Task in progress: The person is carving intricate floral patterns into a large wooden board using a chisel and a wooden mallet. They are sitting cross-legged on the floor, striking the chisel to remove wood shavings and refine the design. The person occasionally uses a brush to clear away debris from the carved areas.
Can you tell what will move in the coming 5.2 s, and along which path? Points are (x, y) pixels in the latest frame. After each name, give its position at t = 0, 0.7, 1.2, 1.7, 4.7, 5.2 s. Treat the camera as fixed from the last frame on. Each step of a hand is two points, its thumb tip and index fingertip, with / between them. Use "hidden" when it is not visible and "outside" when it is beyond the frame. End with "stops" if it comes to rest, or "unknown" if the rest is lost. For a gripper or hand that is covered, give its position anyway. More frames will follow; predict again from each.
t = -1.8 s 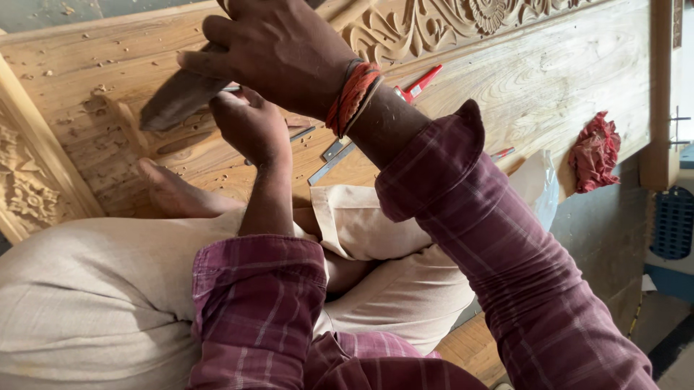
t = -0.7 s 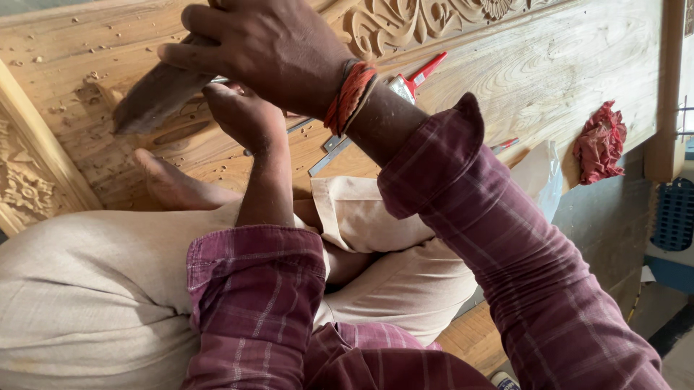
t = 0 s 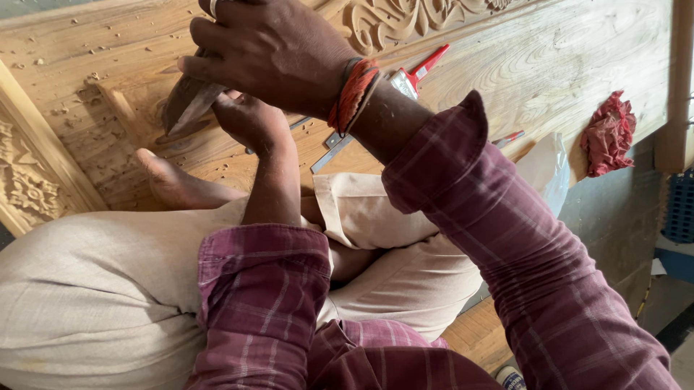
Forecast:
dark wooden mallet bar: (211, 74) (217, 67) (419, 45) (393, 53) hidden (447, 75)
thin metal chisel: (227, 80) (234, 80) (230, 25) (254, 40) (240, 22) (241, 20)
left hand: (252, 67)/(239, 73) (245, 62)/(235, 59) (226, 25)/(202, 8) (235, 23)/(229, 22) (237, 22)/(226, 14) (229, 16)/(220, 11)
right hand: (229, 67)/(191, 56) (246, 59)/(213, 35) (400, 61)/(422, 22) (373, 70)/(401, 22) unknown

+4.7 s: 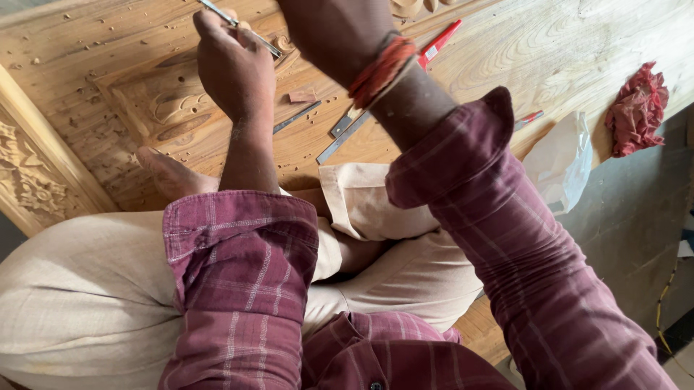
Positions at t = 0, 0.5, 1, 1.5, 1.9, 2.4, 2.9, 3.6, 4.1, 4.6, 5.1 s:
dark wooden mallet bar: hidden (463, 65) (483, 66) (473, 59) (460, 60) (475, 51) (482, 53) (480, 53) (472, 58) stops
thin metal chisel: (241, 27) (239, 26) (283, 14) (284, 46) (336, 98) (381, 143) stops
small folded sandpaper piece: (303, 96) (303, 96) (303, 96) (303, 96) (303, 96) (296, 65) (288, 31) (293, 31) (296, 20) (288, 19) (289, 31)
left hand: (239, 24)/(227, 17) (231, 18)/(221, 14) (254, 17)/(246, 6) (256, 43)/(246, 37) (333, 124)/(332, 122) (299, 99)/(299, 101) (286, 34)/(282, 29) (293, 33)/(297, 26) (300, 28)/(299, 24) (292, 31)/(287, 23) (296, 31)/(296, 21)

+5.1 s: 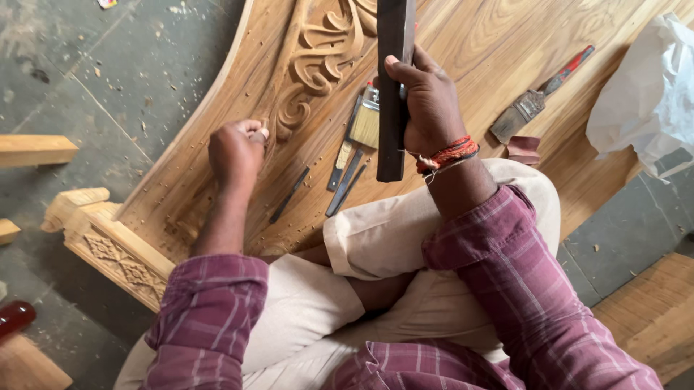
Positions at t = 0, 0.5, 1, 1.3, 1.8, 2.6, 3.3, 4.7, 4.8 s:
dark wooden mallet bar: (394, 76) (398, 73) (395, 82) (401, 81) (394, 89) (384, 89) (387, 90) stops
small folded sandpaper piece: (265, 126) (270, 118) (268, 122) (263, 135) (268, 121) (274, 121) hidden (256, 138) (260, 145)
left hand: (262, 127)/(259, 120) (262, 119)/(263, 113) (261, 122)/(263, 115) (254, 130)/(254, 128) (266, 119)/(263, 120) (269, 123)/(268, 122) (240, 149)/(240, 150) (245, 140)/(242, 141) (242, 152)/(238, 152)

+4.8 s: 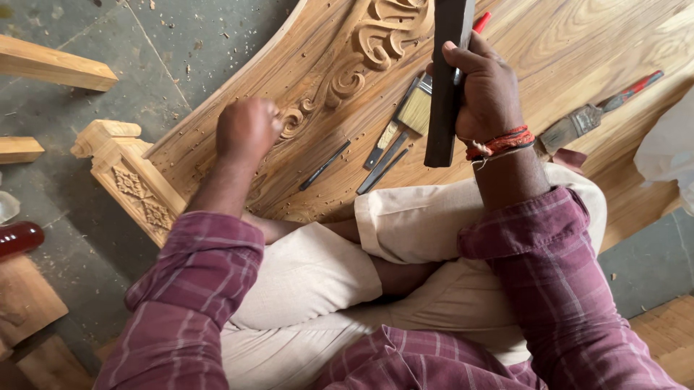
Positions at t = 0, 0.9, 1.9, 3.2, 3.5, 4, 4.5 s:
dark wooden mallet bar: (447, 70) (479, 61) (445, 72) stops
flat steel chisel: (382, 164) (382, 164) (365, 151) hidden hidden hidden hidden
small folded sandpaper piece: (298, 116) (322, 175) (359, 178) stops
left hand: (278, 121)/(274, 120) (304, 174)/(300, 174) (186, 133)/(173, 139) (190, 136)/(178, 131) (194, 139)/(185, 135) stops
right hand: (450, 45)/(446, 23) (464, 68)/(477, 65) (360, 177)/(359, 173) (267, 130)/(277, 136) (279, 130)/(286, 132) (299, 107)/(300, 112) (299, 134)/(307, 145)

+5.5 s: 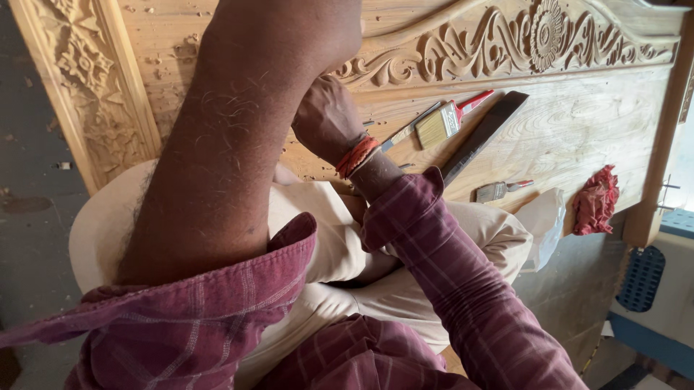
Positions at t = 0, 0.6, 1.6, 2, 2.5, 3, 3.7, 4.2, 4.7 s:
flat steel chisel: hidden (353, 92) (372, 92) (390, 76) hidden hidden (442, 57) (390, 63) (412, 46)
left hand: (335, 27)/(317, 8) (339, 23)/(318, 8) (359, 41)/(323, 15) (344, 50)/(323, 22) unknown
right hand: (291, 106)/(286, 94) (360, 90)/(352, 92) (378, 92)/(369, 91) (396, 77)/(383, 80) (373, 127)/(363, 115) (405, 142)/(394, 124) (424, 46)/(423, 34) (387, 49)/(383, 41) (393, 41)/(390, 33)

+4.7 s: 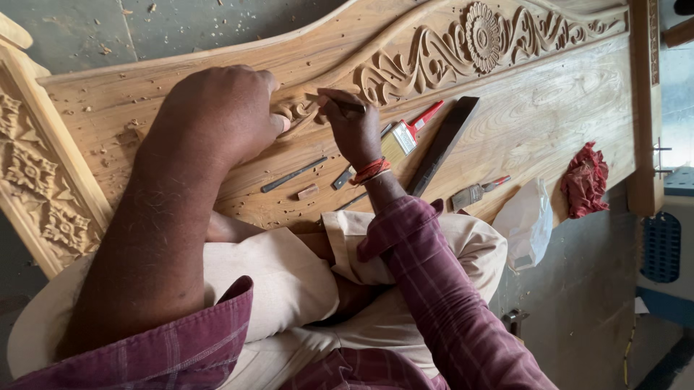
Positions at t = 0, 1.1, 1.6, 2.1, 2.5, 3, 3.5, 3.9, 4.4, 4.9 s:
flat steel chisel: (340, 103) (321, 120) (318, 130) (316, 110) (317, 109) (329, 129) (308, 124) (348, 117) (367, 122) (260, 65)
left hand: (276, 128)/(257, 101) (284, 126)/(257, 98) (273, 121)/(258, 97) (279, 124)/(256, 100) (277, 125)/(260, 102) (284, 119)/(267, 91) (289, 120)/(264, 96) (282, 123)/(280, 112) (343, 124)/(339, 117) (273, 89)/(262, 77)
right hand: (321, 103)/(319, 95) (303, 123)/(301, 116) (305, 122)/(301, 115) (300, 110)/(295, 98) (299, 115)/(292, 105) (310, 126)/(307, 116) (285, 124)/(282, 110) (330, 120)/(329, 109) (349, 122)/(347, 128) (413, 155)/(430, 156)

